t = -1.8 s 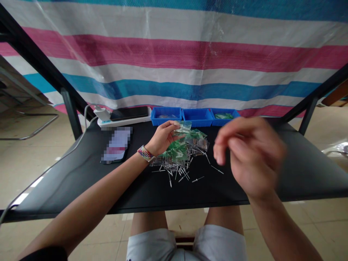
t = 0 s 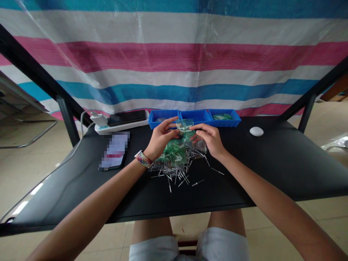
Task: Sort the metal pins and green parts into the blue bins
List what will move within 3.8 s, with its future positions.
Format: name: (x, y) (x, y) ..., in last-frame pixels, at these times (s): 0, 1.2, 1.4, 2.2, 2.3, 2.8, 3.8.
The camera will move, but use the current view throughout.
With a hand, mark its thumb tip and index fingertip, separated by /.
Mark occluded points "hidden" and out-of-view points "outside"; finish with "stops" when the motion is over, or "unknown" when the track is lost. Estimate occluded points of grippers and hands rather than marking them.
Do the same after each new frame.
small bag of green parts: (185, 128) (223, 116) (220, 117) (223, 116) (223, 116) (223, 116) hidden
left hand: (181, 131)/(179, 118) (186, 148)/(194, 144) (188, 148)/(195, 144) (193, 138)/(193, 132) (194, 138)/(193, 132) (193, 137)/(189, 135) (190, 140)/(188, 134)
right hand: (195, 132)/(191, 130) (227, 120)/(222, 117) (223, 122)/(219, 118) (202, 133)/(200, 133) (195, 138)/(196, 139) (196, 138)/(196, 140) (193, 139)/(195, 138)

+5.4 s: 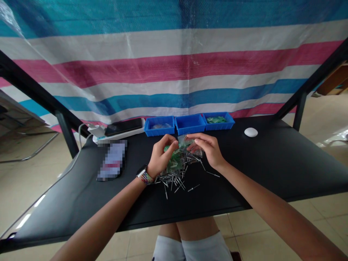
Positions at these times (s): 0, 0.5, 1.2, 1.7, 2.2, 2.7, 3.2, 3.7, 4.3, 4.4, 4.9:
small clear plastic bag: (183, 143) (182, 141) (179, 136) (158, 125) (161, 127) (161, 127) hidden hidden hidden hidden hidden
small clear plastic bag: hidden hidden hidden hidden (196, 149) (194, 146) (186, 143) (181, 146) stops
left hand: (179, 142)/(177, 147) (182, 146)/(180, 144) (176, 139)/(173, 136) (159, 129)/(156, 125) (159, 134)/(159, 132) (167, 139)/(167, 137) (174, 142)/(174, 141) (184, 151)/(180, 154) (185, 153)/(179, 156) stops
right hand: (193, 140)/(187, 137) (189, 143)/(184, 144) (190, 142)/(186, 146) (197, 136)/(194, 140) (195, 154)/(195, 149) (192, 148)/(192, 148) (189, 142)/(189, 143) (183, 150)/(183, 145) (182, 152)/(182, 150) stops

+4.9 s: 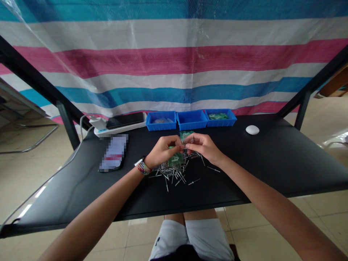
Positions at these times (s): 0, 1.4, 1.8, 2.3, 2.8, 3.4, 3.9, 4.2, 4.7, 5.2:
small clear plastic bag: (183, 142) (180, 136) (175, 128) (160, 120) (163, 121) (163, 121) hidden hidden hidden hidden
small clear plastic bag: hidden hidden hidden hidden (196, 138) (183, 139) (183, 139) (183, 134) (183, 132) (180, 130)
left hand: (186, 147)/(180, 151) (184, 140)/(183, 143) (175, 131)/(173, 130) (159, 124)/(159, 121) (164, 128)/(166, 127) (185, 143)/(181, 147) (179, 133)/(179, 146) (182, 138)/(182, 138) (180, 136)/(181, 134) (180, 134)/(179, 135)
right hand: (185, 147)/(185, 144) (192, 140)/(182, 135) (194, 137)/(188, 132) (192, 150)/(196, 147) (197, 137)/(196, 140) (187, 141)/(186, 138) (190, 138)/(188, 135) (192, 138)/(186, 133) (193, 138)/(186, 135) (191, 140)/(183, 136)

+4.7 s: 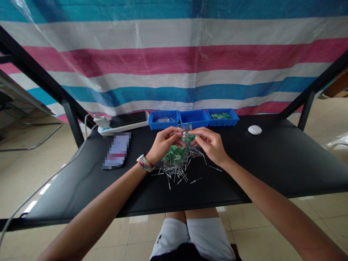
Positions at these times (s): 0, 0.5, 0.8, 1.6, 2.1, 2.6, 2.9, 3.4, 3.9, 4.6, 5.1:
small clear plastic bag: (185, 130) (183, 129) (168, 119) (166, 120) (166, 120) hidden hidden hidden hidden hidden hidden
small clear plastic bag: hidden hidden hidden (199, 144) (193, 133) (185, 137) (186, 137) (185, 137) (178, 129) hidden hidden
left hand: (183, 135)/(183, 133) (182, 133)/(181, 133) (169, 123)/(167, 123) (163, 127)/(164, 124) (172, 129)/(174, 130) (187, 140)/(182, 144) (186, 137)/(183, 138) (185, 137)/(184, 140) (179, 131)/(178, 131) (186, 137)/(187, 137) (220, 151)/(214, 145)
right hand: (195, 137)/(188, 133) (194, 139)/(186, 135) (193, 138)/(188, 138) (199, 146)/(200, 144) (198, 132)/(197, 134) (188, 139)/(189, 138) (190, 137)/(189, 137) (193, 137)/(187, 131) (193, 142)/(180, 133) (194, 141)/(191, 143) unknown

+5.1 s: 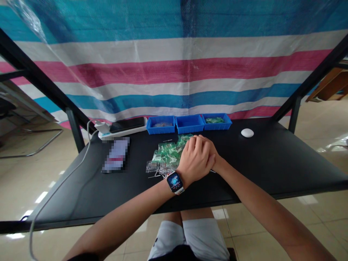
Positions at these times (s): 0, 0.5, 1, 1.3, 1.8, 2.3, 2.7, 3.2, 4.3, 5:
small clear plastic bag: hidden hidden (185, 139) (183, 137) (182, 140) (183, 139) (184, 139) (181, 136) (162, 124) (164, 125)
left hand: (213, 154)/(208, 147) (201, 147)/(200, 150) (184, 143)/(183, 145) (185, 142)/(183, 145) (185, 143)/(179, 147) (183, 139)/(181, 147) (185, 141)/(182, 148) (178, 133)/(181, 143) (162, 126)/(163, 125) (163, 130)/(163, 121)

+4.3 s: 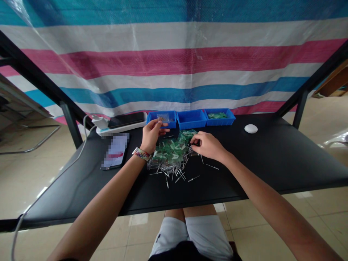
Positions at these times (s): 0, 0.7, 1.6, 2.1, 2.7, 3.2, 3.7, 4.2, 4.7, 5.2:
small bag of green parts: hidden hidden (186, 135) (187, 135) (187, 135) (188, 134) (188, 134) (212, 117) (217, 116) (217, 116)
left hand: (163, 121)/(164, 121) (164, 126)/(163, 116) (187, 137)/(183, 142) (187, 136)/(182, 137) (186, 134)/(183, 135) (184, 134)/(183, 138) (182, 131)/(181, 135) (183, 134)/(182, 138) (183, 133)/(181, 137) (185, 135)/(183, 139)
right hand: (193, 147)/(192, 146) (191, 148)/(190, 146) (190, 140)/(187, 133) (192, 133)/(193, 134) (191, 132)/(194, 135) (193, 131)/(195, 133) (196, 127)/(198, 130) (201, 120)/(201, 120) (204, 155)/(204, 154) (199, 146)/(200, 143)

